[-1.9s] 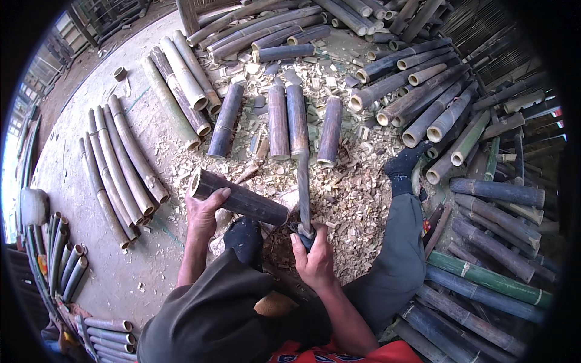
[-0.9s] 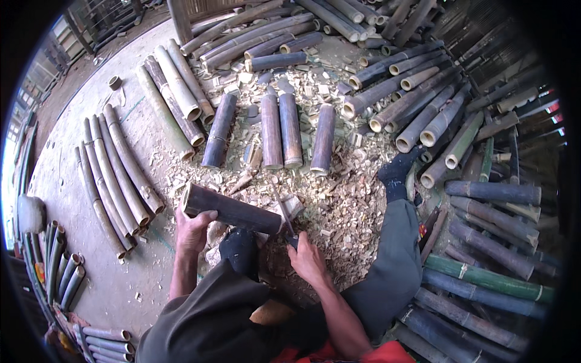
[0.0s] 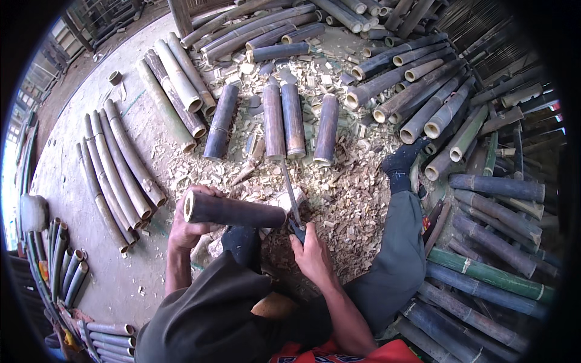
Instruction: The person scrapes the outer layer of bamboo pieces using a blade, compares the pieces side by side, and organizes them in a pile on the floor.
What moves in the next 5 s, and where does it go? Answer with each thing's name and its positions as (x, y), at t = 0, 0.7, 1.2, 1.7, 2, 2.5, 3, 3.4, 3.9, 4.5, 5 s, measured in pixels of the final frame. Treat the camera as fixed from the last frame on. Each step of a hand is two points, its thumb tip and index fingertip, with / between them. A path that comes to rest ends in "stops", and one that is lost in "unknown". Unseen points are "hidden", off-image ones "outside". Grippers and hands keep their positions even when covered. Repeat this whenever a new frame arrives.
machete with dark handle: (291, 200) (293, 203) (293, 199) (287, 198) (308, 199) (292, 214) (289, 203) (291, 209) (292, 204) (287, 193) (293, 189)
short dark purple bamboo tube: (235, 211) (221, 179) (241, 190) (233, 197) (239, 208) (239, 209) (243, 207) (239, 205) (239, 208) (233, 207) (235, 205)
left hand: (214, 230)/(209, 192) (236, 188)/(237, 163) (229, 190)/(223, 165) (210, 185)/(201, 179) (225, 202)/(205, 191) (230, 203)/(208, 190) (236, 205)/(215, 192) (231, 202)/(212, 189) (231, 215)/(216, 189) (210, 203)/(196, 181) (221, 203)/(203, 183)

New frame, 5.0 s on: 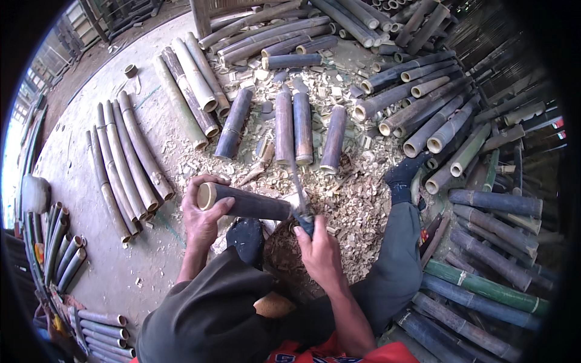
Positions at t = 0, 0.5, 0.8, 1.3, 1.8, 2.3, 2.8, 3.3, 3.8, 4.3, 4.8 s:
machete with dark handle: (300, 192) (309, 190) (295, 202) (296, 192) (307, 192) (313, 193) (292, 214) (293, 195) (296, 192) (315, 185) (306, 206)
short dark purple bamboo tube: (244, 202) (246, 207) (246, 210) (247, 208) (245, 206) (245, 204) (246, 201) (247, 213) (250, 213) stops
left hand: (231, 199)/(215, 179) (233, 219)/(221, 191) (232, 223)/(225, 192) (231, 225)/(224, 193) (230, 220)/(219, 189) (232, 214)/(217, 187) (238, 209)/(222, 185) (230, 217)/(219, 196) (238, 219)/(226, 198) (240, 218)/(228, 197) (243, 218)/(235, 198)
right hand: (300, 235)/(311, 231) (304, 236)/(315, 230) (298, 227)/(309, 223) (298, 234)/(309, 229) (299, 232)/(310, 228) (294, 235)/(306, 228) (288, 229)/(302, 228) (297, 236)/(308, 229) (299, 239)/(309, 233) (305, 240)/(315, 227) (295, 237)/(306, 234)

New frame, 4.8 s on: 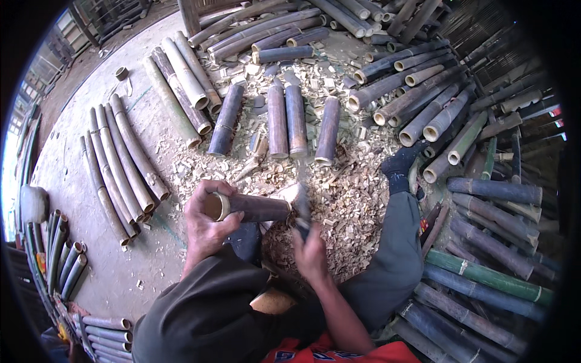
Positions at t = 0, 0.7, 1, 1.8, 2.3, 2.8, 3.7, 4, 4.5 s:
machete with dark handle: (302, 200) (296, 185) (292, 193) (290, 188) (299, 180) (291, 186) (290, 187) (292, 205) (290, 201)
left hand: (238, 215)/(229, 194) (230, 204)/(215, 187) (231, 201)/(211, 179) (230, 206)/(214, 180) (228, 222)/(217, 191) (222, 209)/(206, 182) (238, 225)/(231, 199) (235, 224)/(226, 198) (237, 211)/(222, 184)

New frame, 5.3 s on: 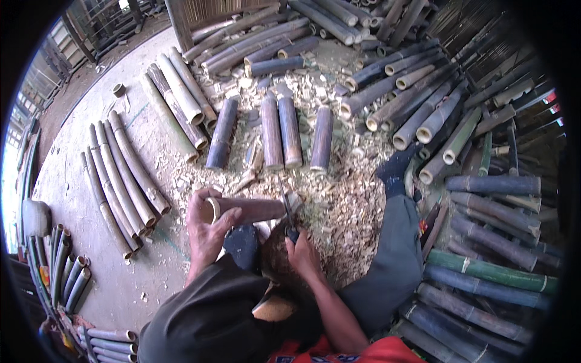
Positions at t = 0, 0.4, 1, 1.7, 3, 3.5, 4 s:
machete with dark handle: (287, 211) (288, 202) (300, 192) (290, 200) (314, 209) stops
short dark purple bamboo tube: (244, 211) (238, 214) (243, 220) (246, 223) (271, 73) (248, 28) (248, 28)
left hand: (238, 210)/(216, 195) (228, 221)/(214, 200) (228, 244)/(226, 216) (229, 251)/(235, 225) (262, 94)/(251, 79) (269, 188)/(267, 176) (231, 160)/(216, 143)
right hand: (286, 238)/(298, 235) (293, 238)/(303, 235) (295, 238)/(304, 231) (293, 235)/(304, 234) (303, 236)/(310, 238) (304, 233)/(311, 236) (305, 232)/(312, 234)

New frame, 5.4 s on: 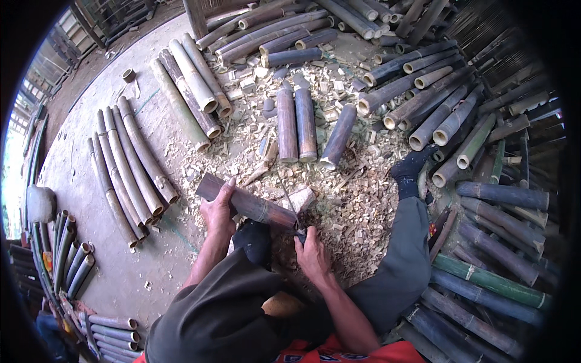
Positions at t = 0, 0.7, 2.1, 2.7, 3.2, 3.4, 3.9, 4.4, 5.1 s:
machete with dark handle: (290, 207) (297, 202) (295, 194) (303, 201) (302, 209) (293, 189) (302, 201) (292, 203) (307, 191)

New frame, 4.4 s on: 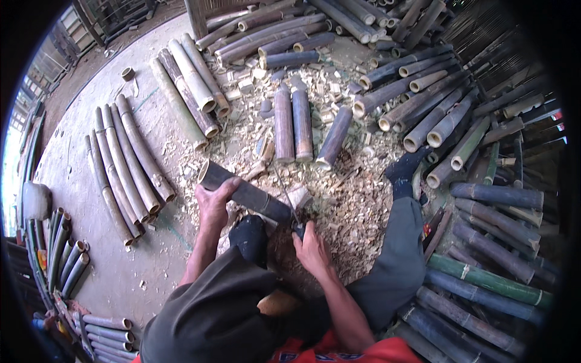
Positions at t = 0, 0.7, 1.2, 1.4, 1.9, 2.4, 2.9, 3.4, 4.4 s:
machete with dark handle: (289, 201) (304, 190) (292, 206) (296, 193) (299, 184) (298, 205) (295, 201) (291, 195) (294, 217)
left hand: (235, 181)/(224, 177) (227, 173)/(223, 173) (227, 179)/(224, 171) (225, 187)/(222, 174) (221, 185)/(218, 178) (222, 200)/(216, 177) (225, 190)/(218, 176) (218, 192)/(216, 178) (223, 192)/(212, 178)

